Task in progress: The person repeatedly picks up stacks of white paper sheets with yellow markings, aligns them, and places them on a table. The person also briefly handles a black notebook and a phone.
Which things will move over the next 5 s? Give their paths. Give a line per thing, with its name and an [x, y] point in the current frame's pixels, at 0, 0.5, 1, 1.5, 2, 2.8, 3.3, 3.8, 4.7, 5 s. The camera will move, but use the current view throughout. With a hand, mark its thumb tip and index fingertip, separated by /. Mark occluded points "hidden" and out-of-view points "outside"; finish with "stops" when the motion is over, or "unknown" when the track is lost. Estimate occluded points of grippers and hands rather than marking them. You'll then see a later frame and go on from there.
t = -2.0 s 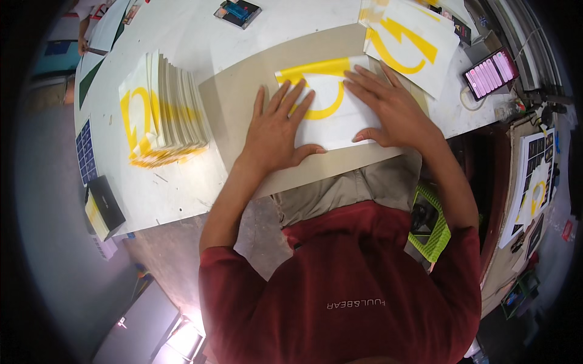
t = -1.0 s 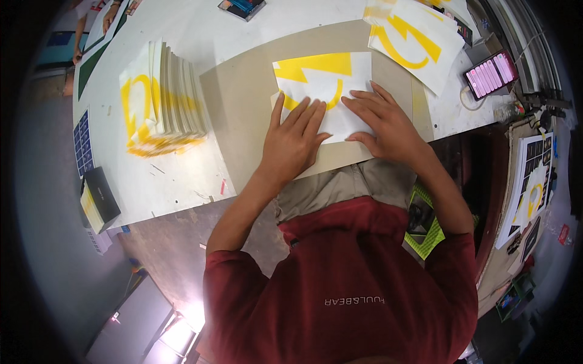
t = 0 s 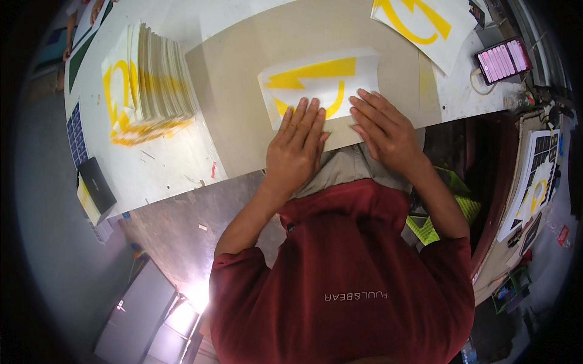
white paper bag with yellow logo: [319, 87] [319, 88] [314, 93] [320, 89] [329, 86] [338, 85] [346, 90] [331, 83] [323, 70] [326, 71]
yellowish clear tape strip: [425, 80] [425, 80] [425, 80] [425, 80] [427, 78] [386, 51] [335, 149] [353, 141] [347, 110] [394, 111]
left hand: [324, 135]/[323, 110] [314, 140]/[308, 111] [348, 133]/[335, 105] [327, 106]/[293, 63] [337, 110]/[291, 70] [350, 114]/[300, 83] [325, 87]/[336, 66] [333, 96]/[338, 63] [339, 120]/[352, 67] [337, 117]/[351, 68]
right hand: [359, 127]/[355, 111] [365, 127]/[374, 99] [330, 74]/[324, 54] [306, 106]/[303, 71] [426, 92]/[440, 98] [391, 58]/[392, 47] [362, 145]/[351, 139] [377, 153]/[369, 148] [358, 112]/[356, 98] [395, 122]/[403, 109]

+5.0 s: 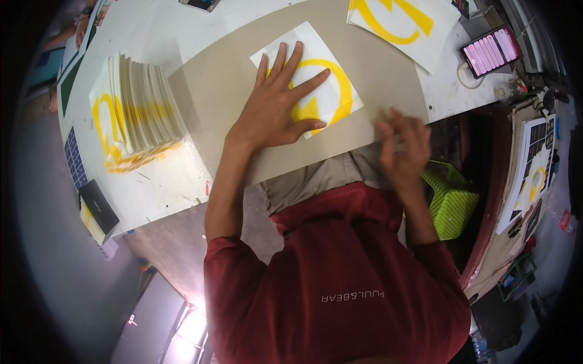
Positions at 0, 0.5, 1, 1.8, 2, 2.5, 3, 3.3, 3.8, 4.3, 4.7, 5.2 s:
white paper bag with yellow logo: [308, 80] [307, 77] [283, 95] [209, 98] [87, 113] [129, 94] [123, 94] [110, 98] hidden hidden hidden hidden
stack of white and yellow paper bags: [117, 115] [117, 115] [117, 115] [117, 115] [117, 115] [117, 115] [115, 110] [100, 117] [191, 121] [299, 87] [295, 84] [292, 94]
yellowish clear tape strip: [375, 118] [397, 87] [405, 93] stops
left hand: [321, 127]/[330, 76] [328, 123]/[328, 100] [273, 135]/[248, 122] [169, 152]/[163, 152] [81, 141]/[82, 136] [91, 116]/[115, 115] [107, 112]/[123, 111] [94, 121]/[106, 113] [198, 130]/[196, 98] [226, 95]/[219, 33] [200, 113]/[224, 55] [190, 146]/[210, 68]
right hand: [380, 126]/[387, 112] [406, 100]/[418, 87] [319, 106]/[328, 91] [363, 119]/[362, 108] [354, 129]/[353, 120] [160, 91]/[172, 84] [118, 102]/[132, 89] [116, 103]/[122, 87] [272, 95]/outside [340, 102]/[336, 61] [336, 111]/[350, 37] [334, 115]/[355, 40]

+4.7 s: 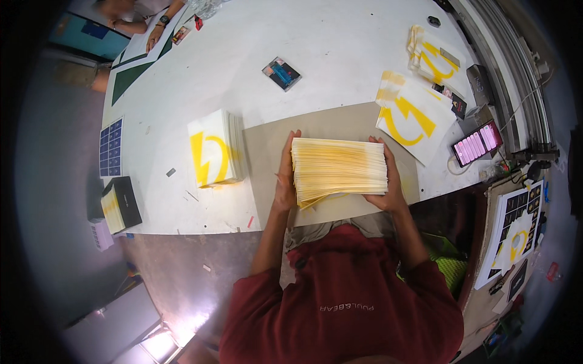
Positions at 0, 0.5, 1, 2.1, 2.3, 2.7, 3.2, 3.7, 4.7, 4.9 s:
stack of white and yellow paper bags: [339, 168] [337, 175] [335, 169] [337, 165] [334, 164] [318, 159] [336, 163] [349, 166] stops
left hand: [281, 172]/[293, 132] [274, 190]/[284, 139] [304, 195]/[280, 129] [351, 199]/[342, 128] [342, 191]/[338, 128] [342, 180]/[330, 119] [298, 220]/[285, 148] [338, 182]/[324, 166] [337, 168]/[318, 171] [341, 171]/[317, 170]
right hand: [358, 188]/[376, 140] [356, 190]/[379, 144] [357, 194]/[374, 143] [353, 190]/[372, 140] [359, 196]/[375, 140] [358, 178]/[345, 139] [364, 179]/[358, 159] [361, 178]/[361, 158] [363, 173]/[381, 148] [344, 170]/[362, 139]

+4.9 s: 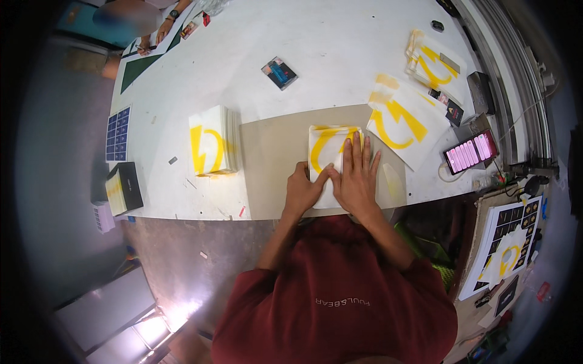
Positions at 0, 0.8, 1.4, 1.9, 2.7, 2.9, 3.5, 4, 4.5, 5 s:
left hand: [330, 169]/[308, 166] [338, 173]/[323, 144] [336, 175]/[324, 149] [342, 148]/[318, 123] [332, 155]/[313, 131] [330, 156]/[313, 132] [331, 159]/[315, 134] [333, 159]/[316, 133] [334, 160]/[314, 133] [321, 161]/[293, 150]
right hand: [331, 168]/[350, 140] [334, 173]/[353, 145] [338, 176]/[351, 149] [338, 177]/[347, 147] [339, 169]/[345, 143] [337, 170]/[345, 144] [339, 168]/[346, 142] [340, 167]/[347, 141] [340, 165]/[348, 141] [349, 168]/[358, 163]

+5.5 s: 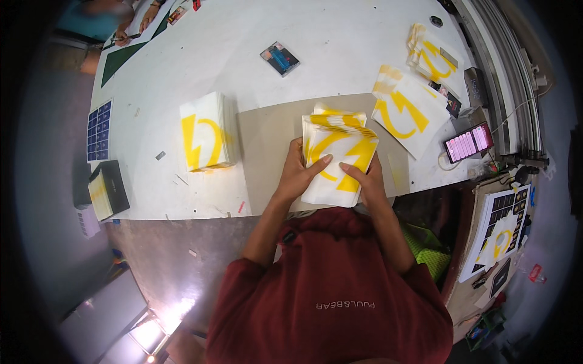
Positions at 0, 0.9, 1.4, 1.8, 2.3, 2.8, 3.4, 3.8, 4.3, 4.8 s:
stack of white and yellow paper bags: [337, 161] [340, 161] [336, 163] [340, 165] [307, 165] [304, 168] [284, 169] [299, 161] [306, 164] [334, 156]
white paper bag with yellow logo: hidden hidden [354, 116] [354, 116] [332, 90] [340, 129] [284, 170] hidden hidden hidden
white paper bag with yellow logo: [339, 112] [339, 112] [339, 112] [339, 112] [339, 112] [331, 131] [326, 145] [373, 145] [302, 166] hidden
left hand: [328, 155]/[317, 141] [320, 168]/[313, 125] [323, 164]/[317, 139] [331, 170]/[317, 139] [295, 162]/[297, 150] [286, 157]/[289, 150] [280, 170]/[277, 158] [290, 162]/[282, 149] [300, 162]/[289, 146] [331, 174]/[291, 112]
right hand: [344, 163]/[353, 147] [351, 179]/[363, 131] [346, 171]/[355, 135] [357, 167]/[358, 138] [348, 107]/[361, 104] [365, 151]/[367, 145] [332, 151]/[351, 143] [389, 152]/[408, 129] [317, 161]/[337, 130] [343, 156]/[358, 111]

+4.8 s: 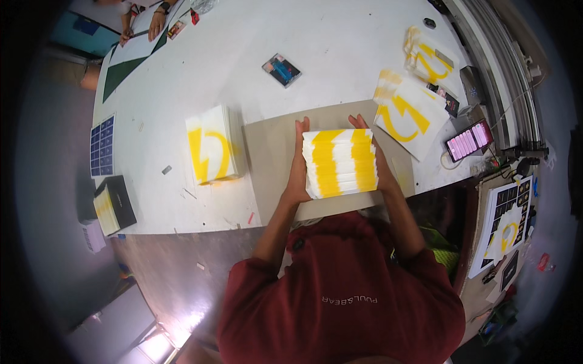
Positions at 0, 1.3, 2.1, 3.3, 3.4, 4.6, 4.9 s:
stack of white and yellow paper bags: [340, 163] [329, 165] [319, 168] [342, 154] [338, 150] [316, 176] [314, 177]
left hand: [337, 181]/[296, 123] [310, 172]/[313, 158] [313, 166]/[312, 151] [325, 181]/[322, 160] [327, 178]/[323, 161] [301, 186]/[278, 174] [302, 185]/[280, 174]
right hand: [348, 163]/[359, 118] [346, 162]/[350, 137] [333, 165]/[338, 140] [350, 175]/[350, 154] [347, 175]/[347, 156] [312, 182]/[309, 144] [309, 189]/[306, 144]

